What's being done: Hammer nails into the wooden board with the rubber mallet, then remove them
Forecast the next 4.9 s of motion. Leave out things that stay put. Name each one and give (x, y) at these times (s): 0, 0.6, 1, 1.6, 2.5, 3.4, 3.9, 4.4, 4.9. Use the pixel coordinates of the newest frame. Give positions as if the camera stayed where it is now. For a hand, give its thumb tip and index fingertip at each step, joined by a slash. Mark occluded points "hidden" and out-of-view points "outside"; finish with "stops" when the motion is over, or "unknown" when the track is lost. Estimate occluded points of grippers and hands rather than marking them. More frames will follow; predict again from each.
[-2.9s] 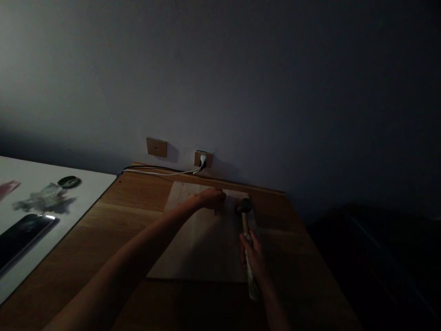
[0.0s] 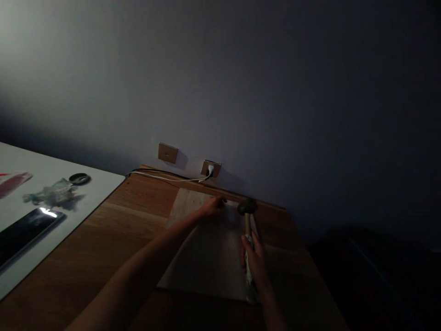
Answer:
rubber mallet with pale handle: (248, 235) (245, 244) (245, 244) (245, 237) (237, 222) (248, 242) (249, 242) (245, 240) (231, 221)
left hand: (222, 210)/(227, 204) (217, 204)/(223, 203) (216, 207)/(221, 206) (215, 207)/(222, 200) (216, 208)/(221, 199) (216, 217)/(221, 217) (209, 204)/(214, 204) (209, 205)/(214, 201) (208, 206)/(214, 198)
right hand: (242, 234)/(243, 238) (239, 240)/(239, 243) (239, 241)/(239, 243) (239, 235)/(240, 241) (229, 222)/(231, 225) (243, 240)/(244, 247) (244, 240)/(244, 248) (238, 238)/(239, 244) (223, 221)/(223, 220)

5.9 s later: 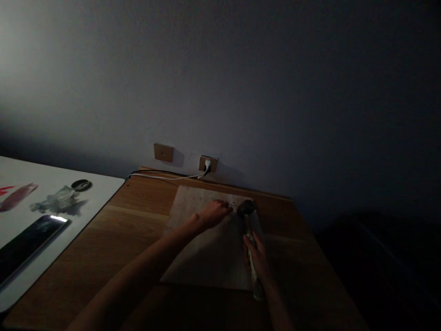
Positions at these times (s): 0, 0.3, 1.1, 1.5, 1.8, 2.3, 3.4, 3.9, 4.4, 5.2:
rubber mallet with pale handle: (249, 234) (249, 235) (247, 236) (234, 222) (225, 215) (240, 226) (254, 234) (254, 235) (253, 234) (242, 229)
small metal nail: (231, 220) (231, 220) (231, 220) (231, 220) (231, 220) (231, 220) (201, 194) stops
small metal nail: (230, 209) (206, 193) (207, 196) (207, 194) (207, 194) (207, 194) hidden hidden hidden hidden
left hand: (224, 211)/(228, 213) (201, 195)/(207, 195) (204, 200)/(208, 200) (203, 200)/(208, 195) (203, 199)/(207, 192) (204, 200)/(207, 192) (199, 194)/(202, 197) (198, 196)/(203, 196) (199, 196)/(204, 197) (198, 198)/(204, 193)
right hand: (242, 234)/(244, 238) (243, 234)/(243, 236) (241, 236)/(242, 238) (226, 221)/(228, 224) (217, 216)/(218, 215) (231, 225)/(233, 227) (248, 234)/(248, 235) (247, 234)/(247, 237) (246, 234)/(247, 237) (235, 230)/(236, 231)

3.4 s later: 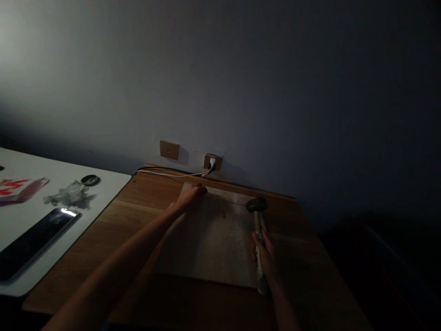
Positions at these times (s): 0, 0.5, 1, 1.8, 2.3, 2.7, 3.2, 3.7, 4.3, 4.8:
rubber mallet with pale handle: (258, 233) (258, 233) (258, 232) (247, 227) (223, 208) (242, 219) (249, 235) (248, 236) (230, 217) (212, 212)
small metal nail: (224, 216) (224, 216) (224, 216) (224, 216) (224, 216) (224, 216) (225, 215) (199, 191) stops
left hand: (204, 192)/(207, 195) (203, 193)/(207, 194) (203, 194)/(208, 194) (203, 195)/(209, 191) (202, 197)/(207, 186) (204, 196)/(208, 187) (225, 222)/(226, 224) (195, 194)/(200, 193) (196, 197)/(201, 188) (196, 196)/(200, 187)
right hand: (252, 231)/(253, 234) (252, 231)/(252, 235) (251, 231)/(251, 235) (240, 228)/(240, 228) (215, 210)/(216, 211) (233, 220)/(234, 220) (242, 235)/(242, 233) (242, 235)/(242, 233) (222, 218)/(224, 219) (205, 212)/(208, 215)

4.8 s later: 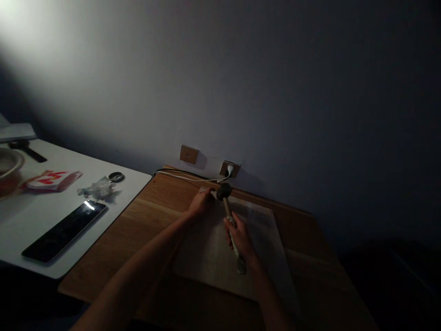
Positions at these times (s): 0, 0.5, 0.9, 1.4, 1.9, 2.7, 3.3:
rubber mallet with pale handle: (230, 219) (260, 255) (249, 254) stops
pale square wooden board: (233, 241) (233, 241) (233, 241) (232, 239) (257, 246) (294, 255) (248, 241)
left hand: (212, 201)/(216, 192) (213, 202)/(216, 193) (213, 202)/(216, 194) (198, 216)/(199, 206) (218, 245)/(228, 237) (267, 267)/(271, 255) (214, 234)/(219, 232)
right hand: (224, 218)/(226, 221) (258, 246)/(254, 249) (251, 244)/(247, 244) (266, 264)/(264, 252) (298, 276)/(294, 265) (350, 295)/(347, 291) (304, 282)/(304, 276)

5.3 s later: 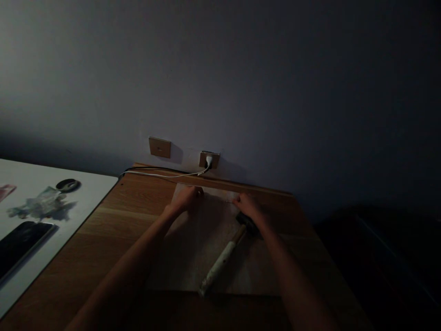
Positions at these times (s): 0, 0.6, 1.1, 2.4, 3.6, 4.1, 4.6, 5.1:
pale square wooden board: (212, 235) (212, 235) (212, 235) (212, 235) (212, 235) (212, 235) (211, 234) (164, 228)
left hand: (201, 198)/(202, 197) (203, 182)/(205, 191) (204, 198)/(207, 199) (208, 200)/(208, 201) (216, 192)/(214, 200) (222, 225)/(225, 220) (169, 247)/(178, 238) (110, 236)/(117, 228)
right hand: (232, 201)/(237, 205) (235, 182)/(235, 193) (226, 195)/(228, 197) (213, 197)/(214, 199) (215, 189)/(210, 186) (265, 234)/(261, 227) (264, 252)/(261, 243) (216, 250)/(215, 235)

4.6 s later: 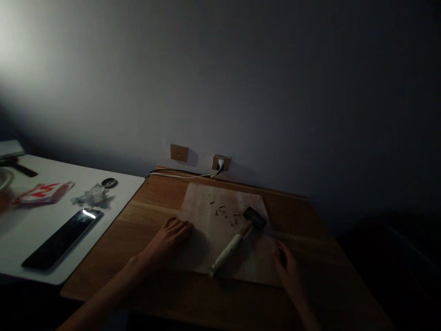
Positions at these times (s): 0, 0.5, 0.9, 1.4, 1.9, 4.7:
rubber mallet with pale handle: (238, 238) (238, 238) (238, 238) (238, 238) (231, 246) hidden
pale square wooden board: (223, 229) (182, 220) (177, 219) (202, 228) (218, 235) (218, 235)
left hand: (186, 236)/(193, 229) (141, 222)/(145, 217) (136, 221)/(135, 213) (162, 237)/(164, 225) (180, 243)/(186, 230) (214, 214)/(216, 214)
right hand: (273, 248)/(271, 241) (227, 242)/(227, 229) (219, 242)/(218, 231) (252, 240)/(249, 237) (232, 252)/(231, 241) unknown

